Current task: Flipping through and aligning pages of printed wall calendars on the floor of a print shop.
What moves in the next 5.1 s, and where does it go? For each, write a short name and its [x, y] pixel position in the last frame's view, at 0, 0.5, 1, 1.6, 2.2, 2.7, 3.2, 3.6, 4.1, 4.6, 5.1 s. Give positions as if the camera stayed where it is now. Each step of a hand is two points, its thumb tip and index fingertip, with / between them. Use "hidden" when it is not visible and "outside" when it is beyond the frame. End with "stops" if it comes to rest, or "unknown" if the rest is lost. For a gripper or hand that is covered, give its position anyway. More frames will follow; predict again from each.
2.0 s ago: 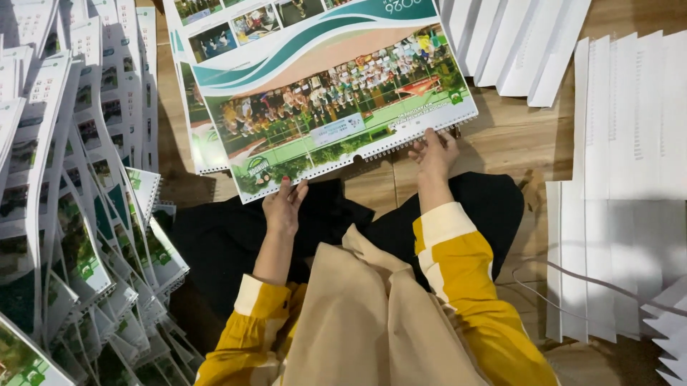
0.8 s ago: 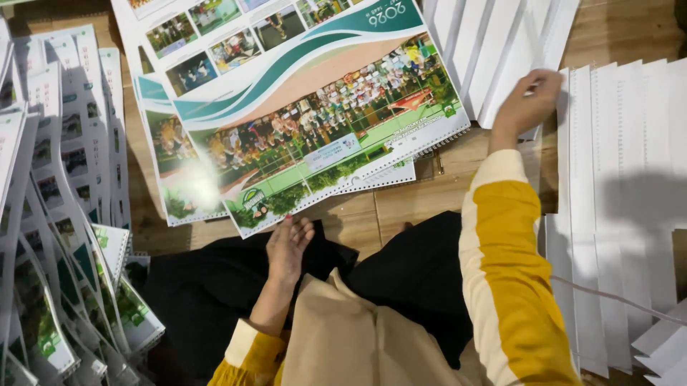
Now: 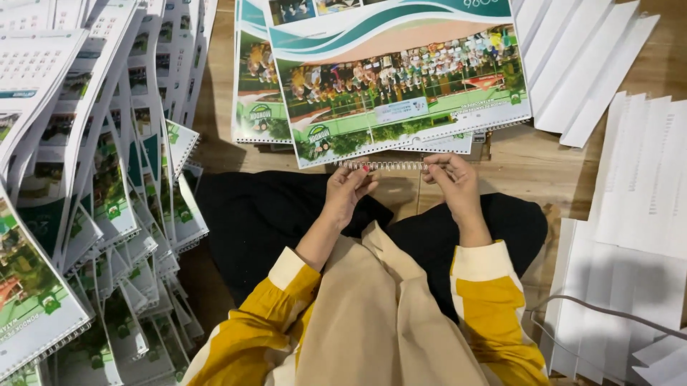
2026 wall calendar with green and teal cover: [392, 48] [392, 48] [391, 56] [385, 61] [385, 61] [384, 61] [386, 62] stops
white wire binding coil: [386, 165] [364, 167] [349, 160] stops
left hand: [365, 170]/[363, 168] [362, 170]/[361, 172] [323, 155]/[326, 166] [315, 159]/[316, 168] [325, 163]/[327, 171] [315, 164]/[319, 173] [315, 164]/[321, 171] [315, 165]/[321, 171] [314, 163]/[315, 175] [322, 162]/[318, 173] [320, 163]/[319, 171]
right hand: [431, 165]/[426, 159] [390, 163]/[386, 163] [379, 149]/[380, 157] [371, 156]/[376, 163] [376, 161]/[381, 166] [370, 156]/[375, 165] [370, 154]/[374, 163] [370, 154]/[374, 165] [369, 152]/[371, 163] [376, 152]/[382, 161] [380, 154]/[385, 159]

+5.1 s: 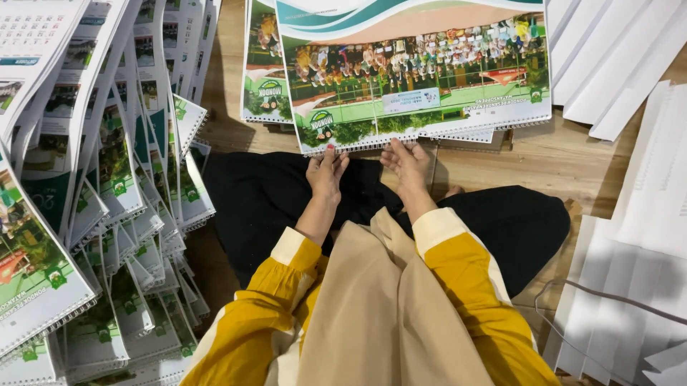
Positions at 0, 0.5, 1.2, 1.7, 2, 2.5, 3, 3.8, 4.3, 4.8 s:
2026 wall calendar with green and teal cover: [411, 41] [412, 40] [416, 36] [420, 40] [425, 38] [424, 38] [415, 42] [414, 41] [414, 42] [399, 30]
white wire binding coil: [361, 147] [359, 148] [361, 147] [366, 151] [370, 147] [367, 147] [356, 151] [356, 151] [353, 152] [330, 159]
left hand: [330, 147]/[329, 155] [324, 150]/[320, 149] [319, 153]/[320, 152] [314, 154]/[317, 149] [326, 153]/[325, 145] [324, 145]/[324, 148] [324, 151]/[320, 150] [351, 149]/[343, 159] [352, 145]/[346, 154] [358, 146]/[352, 149]
right hand: [394, 140]/[399, 145] [396, 137]/[405, 143] [408, 139]/[412, 145] [411, 142]/[418, 144] [419, 138]/[425, 141] [420, 136]/[426, 140] [403, 142]/[405, 147] [398, 140]/[406, 144] [412, 140]/[415, 145] [356, 197]/[362, 218]

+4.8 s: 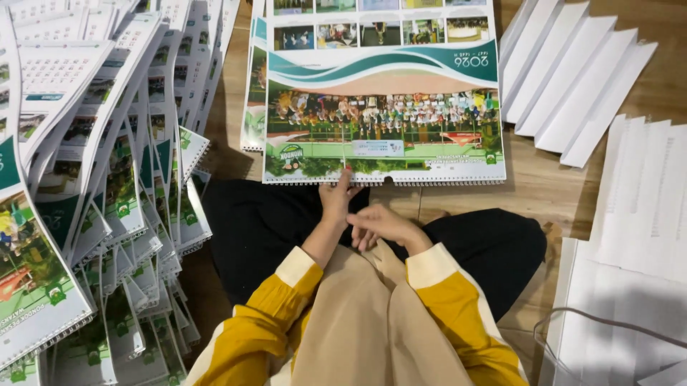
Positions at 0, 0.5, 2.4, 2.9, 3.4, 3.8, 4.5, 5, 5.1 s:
2026 wall calendar with green and teal cover: [383, 70] [360, 77] outside [48, 183] [205, 89] stops
2026 wall calendar with green and teal cover: [254, 86] hidden [371, 41] [368, 44] [362, 58] [378, 57] [388, 58] [383, 56] [381, 55]
white wire binding coil: [322, 183] [270, 183] outside hidden hidden hidden hidden hidden hidden
left hand: [348, 170]/[343, 175] [306, 168]/[280, 184] outside unknown
right hand: [346, 216]/[351, 236] [450, 158]/[466, 155] [457, 165]/[466, 162] [457, 166]/[469, 165] [464, 162]/[467, 157] [480, 154]/[480, 148] [483, 154]/[479, 149] [476, 153]/[476, 146] [473, 153]/[474, 147]

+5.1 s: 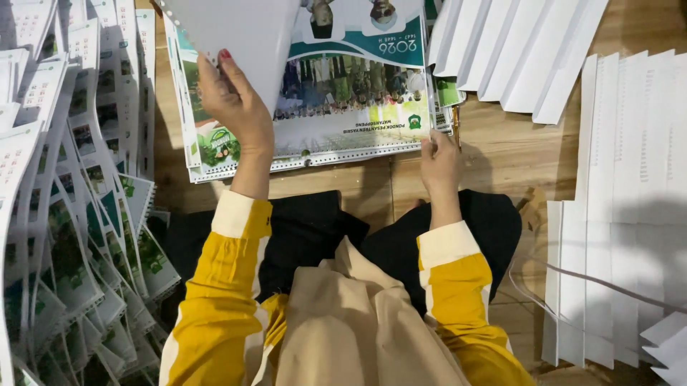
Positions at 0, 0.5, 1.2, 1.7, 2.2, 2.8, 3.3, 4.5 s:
2026 wall calendar with green and teal cover: [295, 59] [304, 55] [301, 58] [310, 55] [306, 51] [300, 51] [317, 44] [312, 163]
left hand: [228, 58]/[239, 62] [369, 135]/[374, 124] [250, 78]/[249, 52] [379, 146]/[371, 130] [245, 44]/[256, 53] [326, 99]/[338, 91] [372, 134]/[380, 124] [212, 187]/[186, 181]
right hand: [428, 139]/[430, 131] [436, 127]/[435, 114] [425, 138]/[432, 130] [432, 127]/[436, 120] [421, 137]/[434, 121] [419, 139]/[429, 130] [437, 130]/[439, 121] [412, 156]/[440, 145]

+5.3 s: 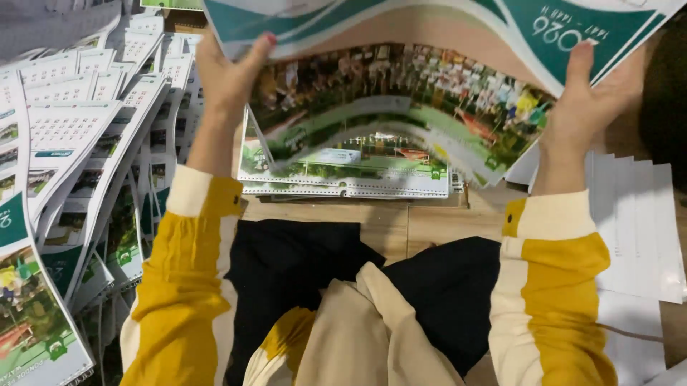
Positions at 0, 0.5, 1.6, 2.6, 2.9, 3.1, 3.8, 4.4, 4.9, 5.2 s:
2026 wall calendar with green and teal cover: [413, 43] [403, 70] [351, 142] [339, 126] [331, 117] [329, 117] [346, 110] [341, 119] stops
white wire binding coil: hidden hidden hidden hidden hidden hidden [535, 139] [420, 206] [392, 227] [396, 221]
left hand: [263, 35]/[241, 18] [222, 2]/[190, 11] [252, 111]/[243, 105] [237, 184]/[229, 167] [239, 175]/[227, 160] [245, 174]/[233, 160] [292, 163]/[282, 145] [390, 224]/[385, 207] [365, 223]/[367, 222] [375, 217]/[374, 223]
right hand: [582, 44]/[606, 32] [588, 51]/[628, 35] [440, 137]/[451, 121] [441, 184]/[453, 178] [461, 162]/[459, 163] [509, 155]/[511, 156] [537, 133]/[535, 132] [461, 196]/[462, 190] [441, 216]/[441, 209] [446, 212]/[440, 218]

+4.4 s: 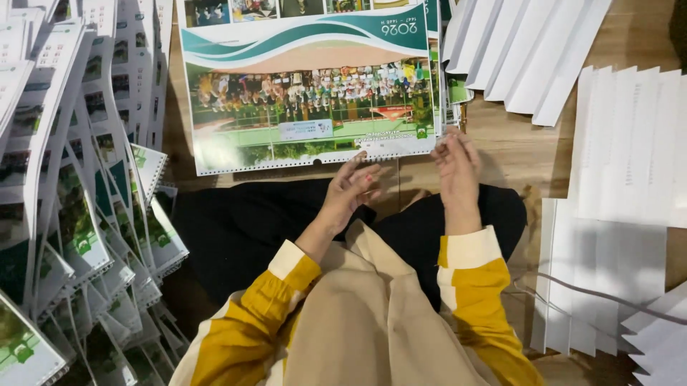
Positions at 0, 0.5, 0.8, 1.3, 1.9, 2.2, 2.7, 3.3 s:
white wire binding coil: [403, 153] [376, 177] [381, 169] [377, 159] stops
left hand: [369, 178]/[364, 157] [346, 176]/[349, 173] [356, 169]/[356, 174] [350, 156]/[349, 167] [348, 155]/[347, 168] [346, 155]/[343, 165] stops
right hand: [450, 138]/[451, 130] [429, 160]/[430, 152] [437, 154]/[431, 161] [430, 147]/[424, 156] [428, 143]/[423, 151] stops

